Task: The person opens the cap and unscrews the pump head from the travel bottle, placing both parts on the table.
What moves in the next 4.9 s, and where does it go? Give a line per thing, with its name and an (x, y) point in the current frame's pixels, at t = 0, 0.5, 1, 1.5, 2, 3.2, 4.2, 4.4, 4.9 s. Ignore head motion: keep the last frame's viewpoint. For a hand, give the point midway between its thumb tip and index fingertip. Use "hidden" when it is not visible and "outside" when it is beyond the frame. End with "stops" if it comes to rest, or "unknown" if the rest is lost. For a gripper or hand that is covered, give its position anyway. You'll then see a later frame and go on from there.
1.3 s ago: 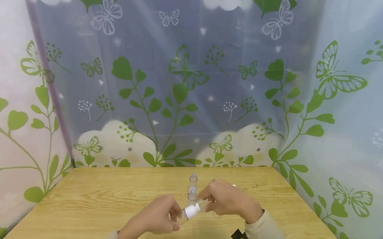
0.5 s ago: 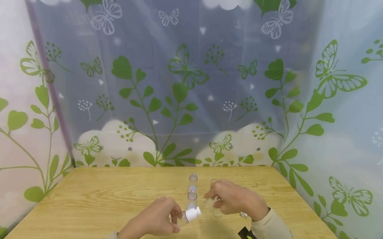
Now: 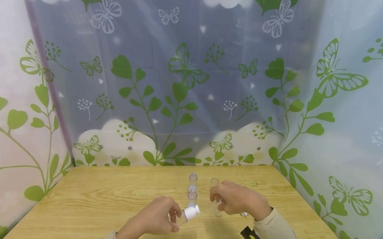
clear plastic cap: (215, 206) (218, 213) (219, 217) (218, 219) (218, 219) (221, 226) (222, 227) (223, 232) (223, 232)
right hand: (214, 203) (216, 207) (220, 210) (219, 212) (218, 213) (219, 221) (217, 221) (216, 217) (202, 211)

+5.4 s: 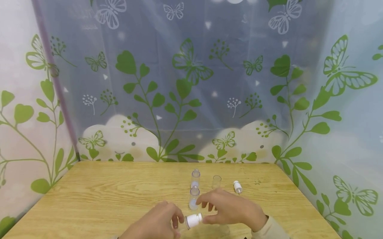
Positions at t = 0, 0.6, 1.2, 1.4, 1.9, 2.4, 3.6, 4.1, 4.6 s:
right hand: (198, 208) (197, 214) (198, 214) (197, 214) (195, 217) (194, 221) stops

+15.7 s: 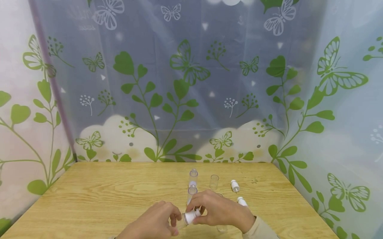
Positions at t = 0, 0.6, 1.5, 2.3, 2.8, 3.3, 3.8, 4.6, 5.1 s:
right hand: (191, 215) (189, 209) (189, 214) (190, 213) (189, 212) (188, 205) (190, 210) stops

